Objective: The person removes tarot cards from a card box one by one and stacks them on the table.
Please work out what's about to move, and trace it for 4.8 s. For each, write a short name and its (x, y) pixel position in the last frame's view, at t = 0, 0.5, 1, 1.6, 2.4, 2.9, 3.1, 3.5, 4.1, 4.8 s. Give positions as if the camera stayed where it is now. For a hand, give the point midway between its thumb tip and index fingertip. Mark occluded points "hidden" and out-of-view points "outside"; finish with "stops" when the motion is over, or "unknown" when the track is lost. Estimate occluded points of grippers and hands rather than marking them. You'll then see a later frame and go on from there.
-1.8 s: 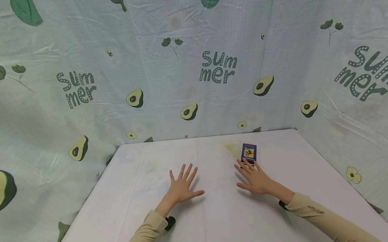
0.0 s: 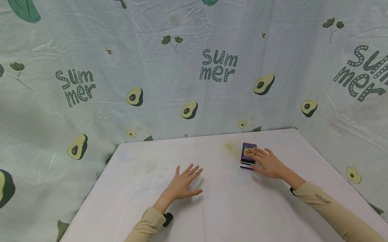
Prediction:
right hand: (247, 160) (247, 155) (245, 153) (242, 153) (242, 154) (241, 155) (241, 155) (243, 157) (244, 161) (243, 163)

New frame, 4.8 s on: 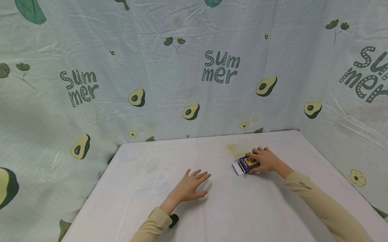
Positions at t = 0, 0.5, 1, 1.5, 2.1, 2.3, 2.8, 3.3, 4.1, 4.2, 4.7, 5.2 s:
purple tarot card box: (249, 163) (248, 165) (247, 165) (246, 165) (242, 167) (241, 167) (239, 168) (238, 168) (238, 169) (238, 169) (237, 171) (236, 172)
left hand: (206, 183) (206, 182) (205, 180) (204, 176) (207, 168) (208, 166) (214, 167) (216, 167) (218, 168) (218, 169) (220, 171) (220, 173)
right hand: (244, 164) (242, 166) (241, 167) (240, 167) (236, 168) (235, 169) (232, 170) (231, 170) (231, 172) (231, 172) (230, 174) (229, 175)

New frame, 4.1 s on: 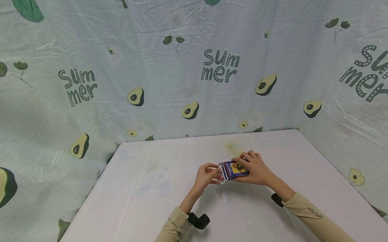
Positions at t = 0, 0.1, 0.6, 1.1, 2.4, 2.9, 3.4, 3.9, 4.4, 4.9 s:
left hand: (217, 168) (217, 169) (219, 170) (219, 172) (219, 174) (214, 174) (213, 174) (210, 173) (208, 173) (203, 171)

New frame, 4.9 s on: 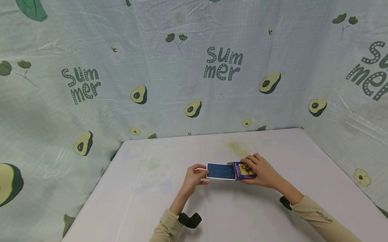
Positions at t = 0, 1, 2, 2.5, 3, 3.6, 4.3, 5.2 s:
blue-backed tarot card: (221, 171) (211, 171) (207, 180) (208, 180) (209, 180) stops
left hand: (206, 170) (198, 162) (200, 166) (201, 167) (202, 165) (199, 163) stops

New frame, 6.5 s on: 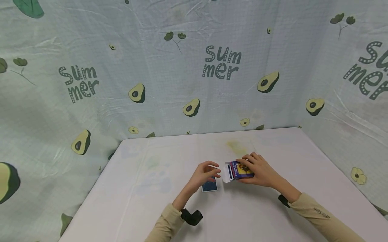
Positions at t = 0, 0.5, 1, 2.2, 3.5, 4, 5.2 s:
left hand: (216, 169) (221, 170) (225, 173) (225, 176) (221, 178) (218, 179) (214, 178)

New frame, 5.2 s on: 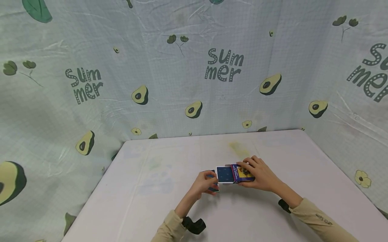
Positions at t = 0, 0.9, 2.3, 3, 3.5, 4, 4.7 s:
blue-backed tarot card: (225, 175) (223, 174) (222, 173) (222, 173) (221, 172) (221, 171) (218, 169)
left hand: (216, 179) (210, 178) (207, 176) (208, 176) (207, 175) (206, 174) (202, 172)

